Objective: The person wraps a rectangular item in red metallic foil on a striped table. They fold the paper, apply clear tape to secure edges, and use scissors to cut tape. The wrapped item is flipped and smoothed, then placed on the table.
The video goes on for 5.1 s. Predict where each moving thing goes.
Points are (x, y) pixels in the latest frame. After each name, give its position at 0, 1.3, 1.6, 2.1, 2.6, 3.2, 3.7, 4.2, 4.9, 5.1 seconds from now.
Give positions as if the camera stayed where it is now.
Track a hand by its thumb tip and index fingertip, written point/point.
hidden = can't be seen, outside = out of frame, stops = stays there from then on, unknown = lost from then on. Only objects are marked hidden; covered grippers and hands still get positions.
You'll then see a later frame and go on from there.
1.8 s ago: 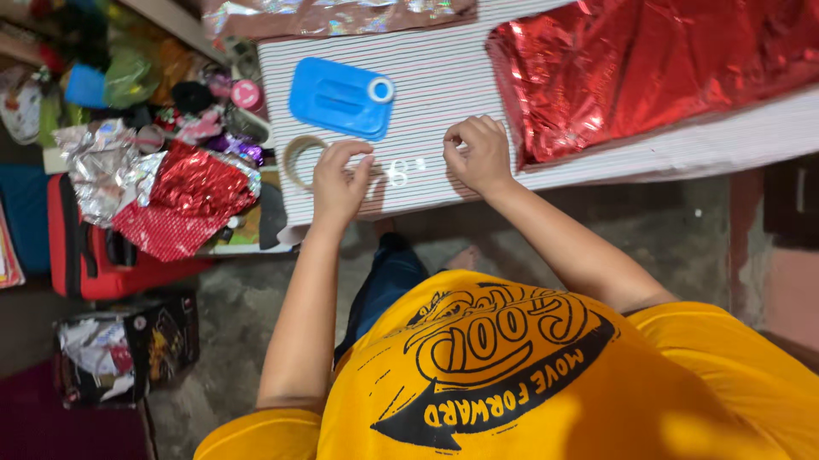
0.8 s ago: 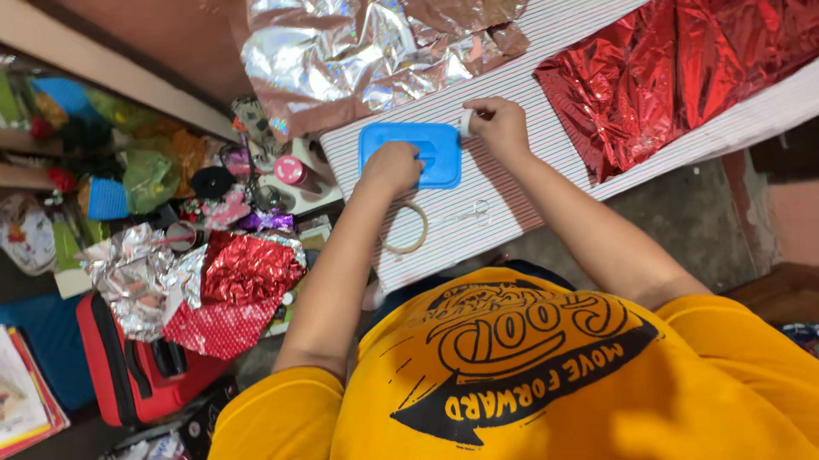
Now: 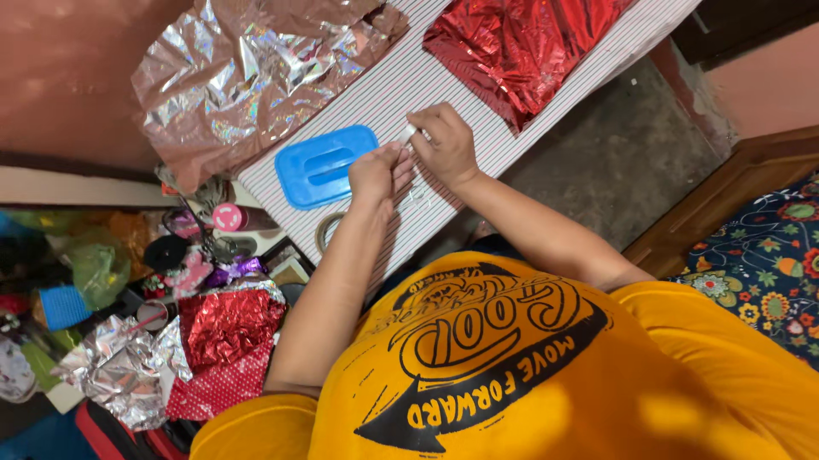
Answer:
small white tape roll: (411, 133) (415, 139) (420, 166) (432, 153) (453, 125) hidden hidden (448, 149) (398, 146) (391, 151)
left hand: (394, 147)/(400, 147) (379, 149)/(382, 147) (390, 160)/(387, 152) (407, 144)/(402, 127) (378, 120)/(385, 127) (435, 120)/(450, 118) (422, 116)/(431, 113) (429, 125)/(429, 117) (385, 129)/(383, 112) (378, 134)/(374, 120)
right hand: (416, 132)/(412, 118) (418, 138)/(420, 128) (434, 148)/(430, 146) (422, 154)/(410, 151) (455, 118)/(442, 109) (458, 126)/(448, 110) (460, 133)/(456, 118) (448, 162)/(457, 118) (459, 203)/(442, 164) (453, 197)/(439, 169)

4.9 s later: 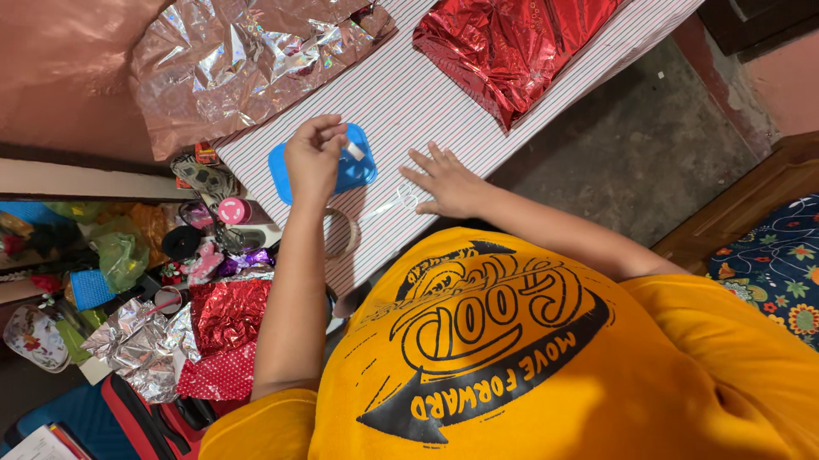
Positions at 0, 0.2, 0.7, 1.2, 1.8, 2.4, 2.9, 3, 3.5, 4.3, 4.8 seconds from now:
small white tape roll: (354, 151) (348, 156) (351, 161) (354, 158) (357, 162) (362, 167) (368, 176) (369, 176) (374, 182) (360, 176) (410, 170)
small metal scissors: (397, 199) (397, 199) (383, 197) (412, 176) (415, 173) (418, 152) (400, 161) (400, 161) (404, 164) (403, 164) hidden
left hand: (341, 135)/(338, 118) (334, 139)/(330, 125) (337, 143)/(335, 130) (339, 141)/(336, 129) (345, 143)/(343, 131) (351, 150)/(357, 129) (360, 158)/(368, 135) (361, 159)/(370, 136) (360, 169)/(380, 148) (344, 165)/(338, 136) (402, 155)/(393, 123)
right hand: (421, 208)/(403, 168) (415, 202)/(400, 174) (396, 196)/(384, 188) (428, 170)/(429, 163) (438, 173)/(425, 164) (423, 171)/(408, 163) (426, 185)/(415, 170) (428, 184)/(415, 169) (431, 183)/(415, 170) (423, 178)/(426, 169) (405, 138)/(397, 125)

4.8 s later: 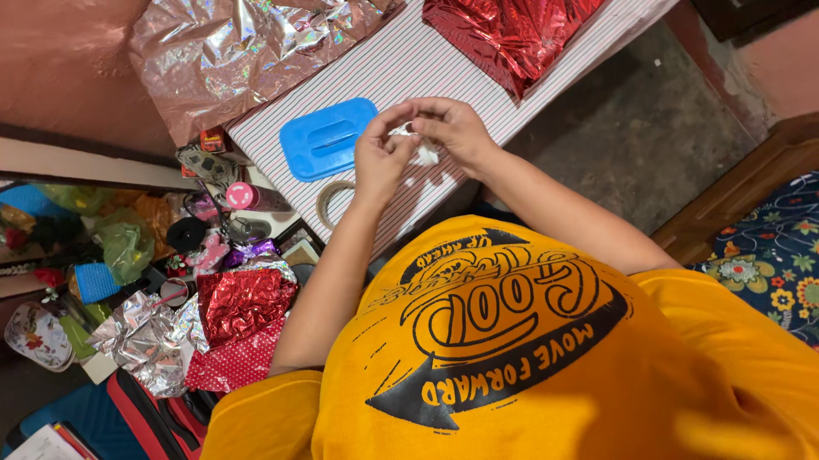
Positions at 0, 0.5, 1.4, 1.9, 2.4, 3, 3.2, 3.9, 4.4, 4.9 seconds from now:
small white tape roll: (424, 155) (450, 149) (458, 153) hidden hidden hidden hidden hidden hidden hidden
left hand: (415, 139)/(408, 107) (444, 132)/(434, 92) (465, 107)/(466, 92) (500, 37)/(492, 10) (511, 16)/(512, 4) (521, 7)/(519, 5) (519, 9)/(518, 9) (521, 9)/(520, 9) (524, 8)/(522, 6) (522, 12)/(524, 3)
right hand: (419, 122)/(411, 109) (445, 101)/(443, 103) (548, 83)/(554, 82) (555, 4)/(555, 6) (543, 26)/(553, 23) (542, 27)/(543, 27) (542, 25)/(548, 21) (534, 32)/(554, 21) (546, 14)/outside (527, 41)/(541, 4)

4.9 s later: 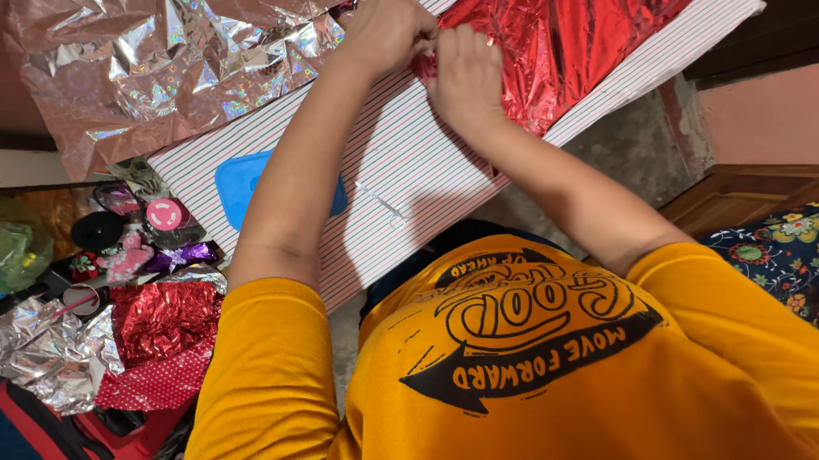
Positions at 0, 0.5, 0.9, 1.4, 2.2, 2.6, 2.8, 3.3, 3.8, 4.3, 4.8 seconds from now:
small white tape roll: hidden hidden (379, 167) (399, 167) (422, 180) (430, 176) (430, 175) (443, 164) (438, 179) stops
left hand: (426, 48)/(428, 39) (375, 120)/(377, 87) (375, 147)/(371, 118) (380, 148)/(366, 122) (399, 170)/(396, 158) (402, 182)/(401, 177) (385, 168)/(392, 166) (402, 168)/(410, 161) (417, 169)/(425, 168) (415, 170)/(419, 182) (416, 171)/(418, 171)
right hand: (432, 78)/(443, 45) (393, 150)/(406, 89) (379, 162)/(372, 159) (396, 160)/(392, 156) (418, 171)/(415, 172) (424, 170)/(422, 173) (425, 165)/(423, 167) (442, 151)/(435, 156) (433, 170)/(426, 168) (427, 174)/(419, 168) (429, 173)/(415, 160)

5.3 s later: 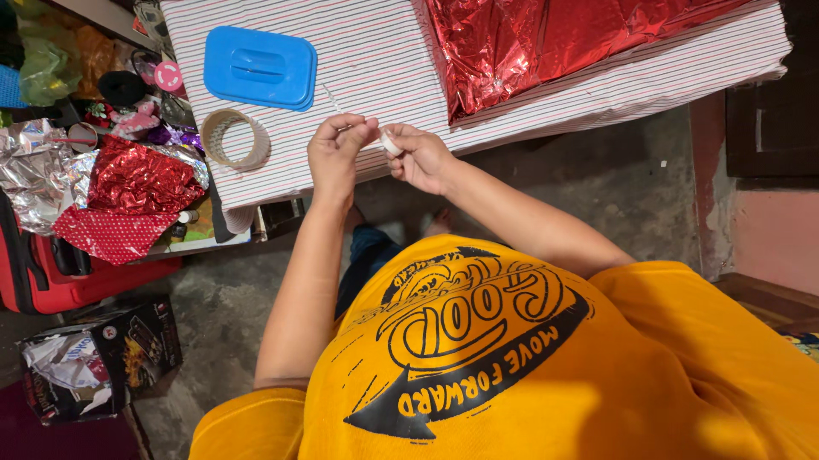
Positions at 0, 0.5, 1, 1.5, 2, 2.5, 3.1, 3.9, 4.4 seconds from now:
small white tape roll: (390, 143) (359, 126) (319, 111) (315, 118) (316, 113) (312, 107) (316, 116) (321, 123) (378, 155)
small metal scissors: (333, 100) (333, 100) (365, 120) (383, 125) (383, 115) (353, 122) (341, 115) (375, 111) (387, 116)
left hand: (365, 128)/(361, 121) (345, 117)/(344, 103) (311, 98)/(310, 82) (311, 96)/(308, 74) (318, 94)/(319, 67) (317, 92)/(322, 66) (323, 103)/(333, 76) (322, 104)/(313, 57) (389, 136)/(393, 92)
right hand: (391, 135)/(385, 133) (378, 138)/(386, 112) (386, 141)/(386, 123) (398, 136)/(405, 132) (407, 128)/(395, 114) (384, 155)/(385, 137) (389, 141)/(380, 121) (400, 122)/(402, 119) (394, 114)/(395, 99)

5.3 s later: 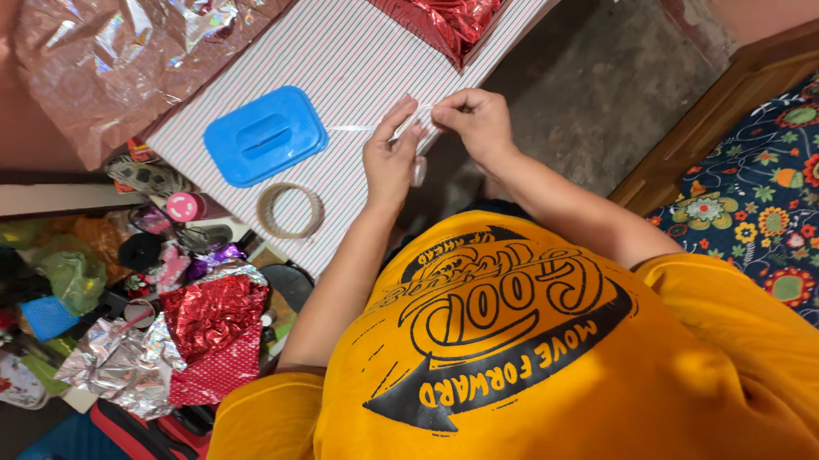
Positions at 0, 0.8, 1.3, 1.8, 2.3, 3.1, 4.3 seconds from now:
small white tape roll: (418, 171) (450, 136) (468, 115) (475, 108) (469, 92) hidden hidden
left hand: (419, 131)/(415, 105) (444, 81)/(429, 79) (440, 73)/(435, 80) (452, 67)/(446, 70) (475, 82)/(452, 52) (485, 93)/(468, 60) (495, 93)/(475, 69)
right hand: (437, 112)/(439, 112) (507, 74)/(516, 62) (476, 64)/(489, 29) (477, 64)/(493, 23) (471, 63)/(482, 42) (462, 50)/(476, 43) (457, 50)/(468, 34)

